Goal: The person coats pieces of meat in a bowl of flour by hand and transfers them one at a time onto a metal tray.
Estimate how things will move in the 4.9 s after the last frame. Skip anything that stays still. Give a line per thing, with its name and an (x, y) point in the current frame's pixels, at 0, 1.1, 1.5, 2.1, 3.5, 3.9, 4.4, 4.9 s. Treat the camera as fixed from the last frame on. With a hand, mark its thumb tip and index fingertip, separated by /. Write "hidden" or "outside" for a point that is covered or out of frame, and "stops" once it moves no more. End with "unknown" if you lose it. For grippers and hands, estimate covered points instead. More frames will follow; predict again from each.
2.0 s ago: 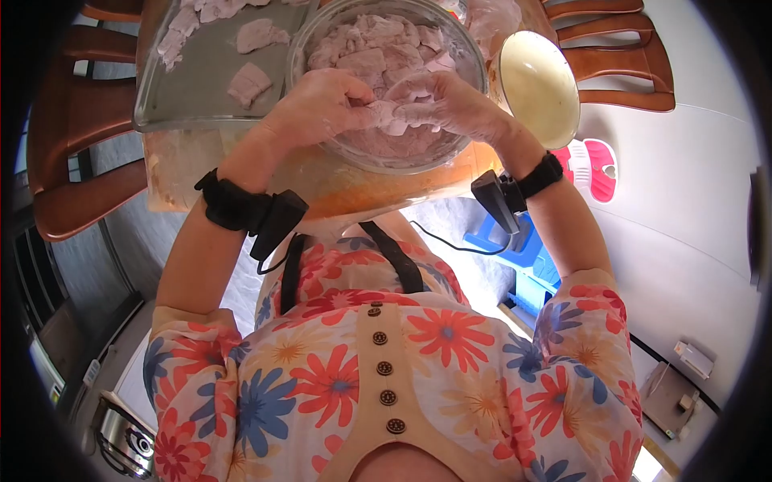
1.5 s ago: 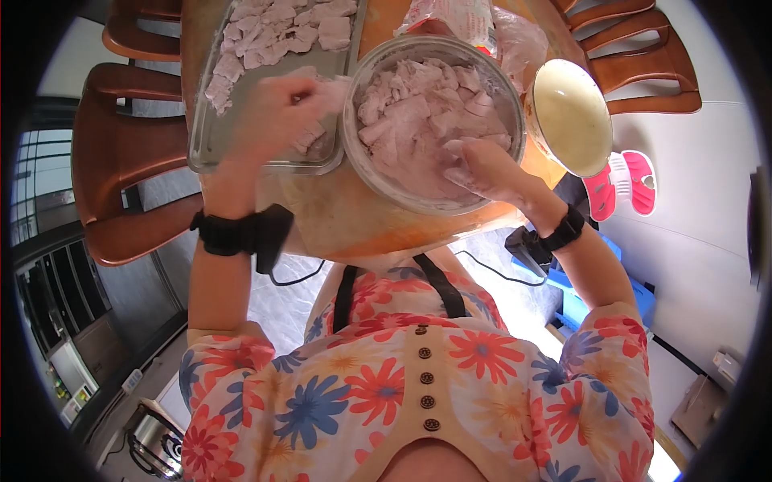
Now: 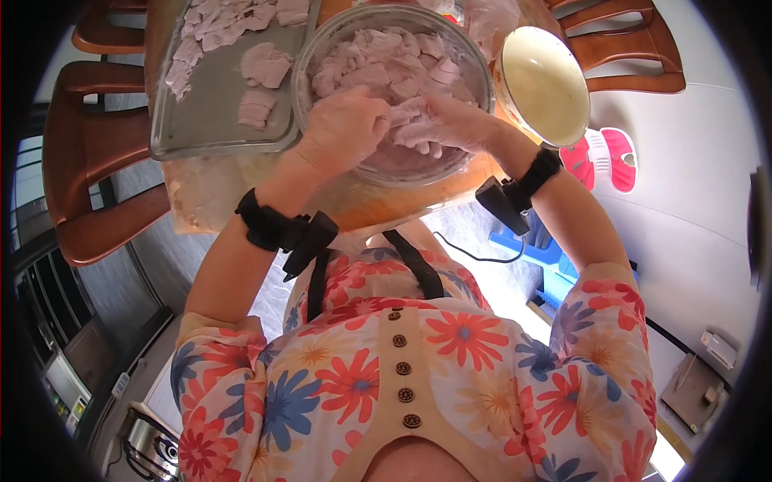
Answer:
flour-coated meat slice: (407, 116) (407, 125) (408, 128) (391, 116) (267, 114) stops
left hand: (382, 124)/(384, 117) (361, 120)/(365, 102) (347, 114)/(349, 105) (353, 120)/(356, 107) (255, 101)/(246, 92) (322, 105)/(322, 92) (336, 111)/(337, 101) (335, 111)/(336, 103)
right hand: (397, 137)/(397, 142) (410, 139)/(410, 132) (399, 134)/(400, 128) (392, 132)/(397, 122) (409, 144)/(407, 131) (374, 148)/(374, 133) (410, 143)/(409, 132) (443, 104)/(450, 101)

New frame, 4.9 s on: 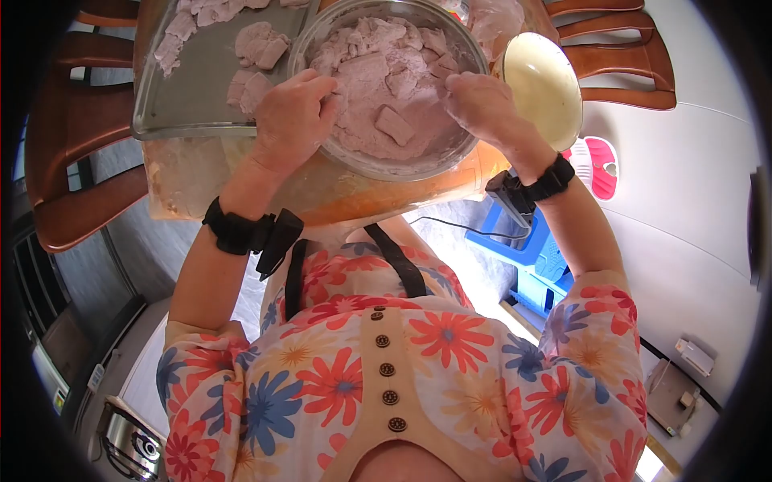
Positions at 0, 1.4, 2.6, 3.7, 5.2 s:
right hand: (440, 101)/(447, 98) (426, 101)/(427, 93) (391, 125)/(394, 118) (386, 124)/(384, 112) (403, 140)/(410, 134)

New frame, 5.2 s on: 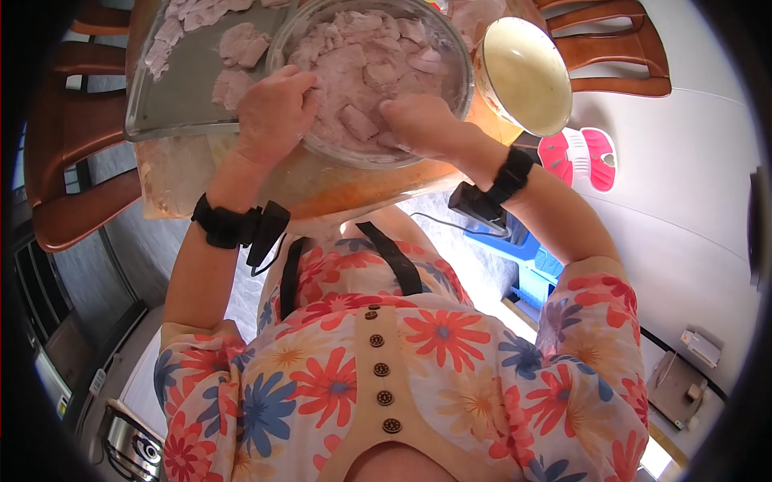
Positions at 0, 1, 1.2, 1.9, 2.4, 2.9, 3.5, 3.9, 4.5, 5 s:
narrow flour-coated meat piece: hidden hidden hidden hidden hidden hidden (369, 106) (198, 80) (186, 94) (186, 94)
left hand: (316, 91)/(315, 86) (314, 90)/(313, 88) (312, 90)/(313, 88) (314, 90)/(313, 89) (313, 91)/(314, 89) (353, 101)/(351, 96) (363, 102)/(352, 94) (196, 84)/(190, 79) (172, 86)/(170, 77) (305, 87)/(308, 80)
right hand: (385, 129)/(392, 123) (360, 125)/(357, 117) (356, 131)/(352, 118) (340, 123)/(342, 116) (362, 108)/(359, 103) (406, 110)/(411, 111) (410, 109)/(413, 109) (405, 105)/(410, 98) (387, 109)/(387, 99) (354, 133)/(361, 118)

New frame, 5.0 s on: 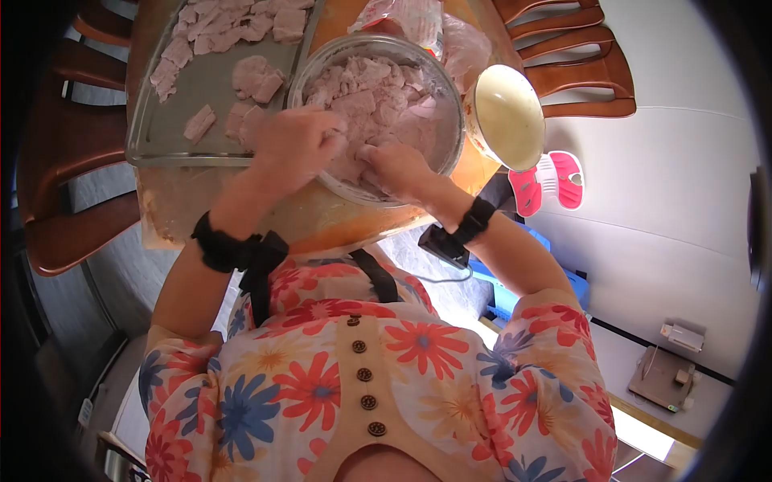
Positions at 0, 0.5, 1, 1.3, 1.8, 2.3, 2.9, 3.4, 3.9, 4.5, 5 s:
broad flour-coated meat slice: hidden (395, 146) (394, 160) (378, 145) (313, 92) (179, 95) stops
left hand: (332, 133)/(333, 125) (350, 137)/(349, 136) (352, 140)/(354, 134) (366, 146)/(363, 139) (295, 94)/(289, 90) (170, 98)/(168, 101) (284, 92)/(287, 80) (344, 121)/(350, 116) (344, 122)/(349, 116) (344, 122)/(346, 118) (339, 122)/(351, 113)
right hand: (363, 172)/(367, 158) (385, 147)/(388, 148) (388, 155)/(391, 142) (379, 152)/(377, 139) (393, 147)/(387, 133) (389, 144)/(389, 136) (388, 139)/(382, 124) (388, 170)/(388, 155) (377, 154)/(388, 149) (387, 146)/(391, 144) (399, 155)/(399, 151)

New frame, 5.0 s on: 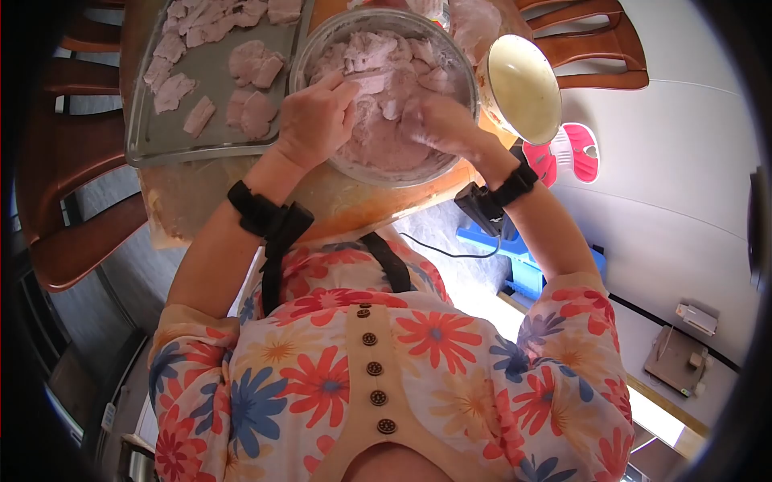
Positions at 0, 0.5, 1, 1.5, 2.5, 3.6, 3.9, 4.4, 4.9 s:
small flour-coated meat piece: (409, 125) (394, 108) (268, 23) (265, 24) (259, 26) stops
small flour-coated meat piece: hidden hidden hidden hidden hidden hidden hidden (408, 114) (379, 108)
left hand: (346, 101)/(358, 90) (381, 119)/(379, 105) (272, 26)/(263, 31) (272, 27)/(270, 19) (348, 104)/(351, 99) (347, 103)/(351, 98) (349, 105)/(350, 101) (349, 104)/(353, 97) (370, 108)/(367, 102)
right hand: (412, 132)/(412, 128) (395, 120)/(396, 110) (385, 132)/(390, 117) (398, 134)/(404, 125) (397, 113)/(400, 108) (402, 139)/(402, 129) (391, 111)/(394, 105) (397, 124)/(400, 113) (402, 126)/(398, 110)

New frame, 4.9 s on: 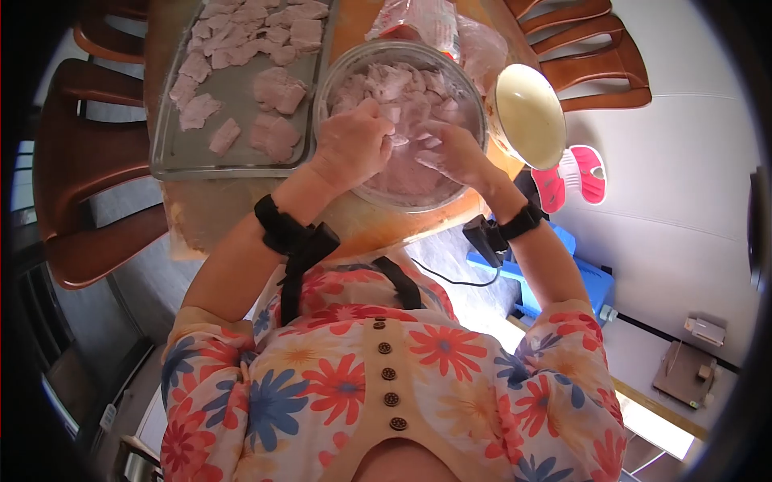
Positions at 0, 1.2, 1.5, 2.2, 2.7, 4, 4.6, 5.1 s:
small flour-coated meat piece: (397, 137) (241, 79) stops
flour-coated meat chunk: hidden hidden hidden (436, 127) (413, 166) (405, 149) (430, 149) (412, 135)
left hand: (388, 137)/(385, 131) (369, 128)/(378, 120) (366, 130)/(374, 121) (366, 129)/(372, 124) stops
right hand: (416, 154)/(412, 139) (410, 165)/(413, 155) (416, 156)/(414, 135) (436, 126)/(437, 122) (404, 165)/(410, 154) (397, 147)/(404, 155) (420, 151)/(416, 140) (412, 149)/(408, 134)

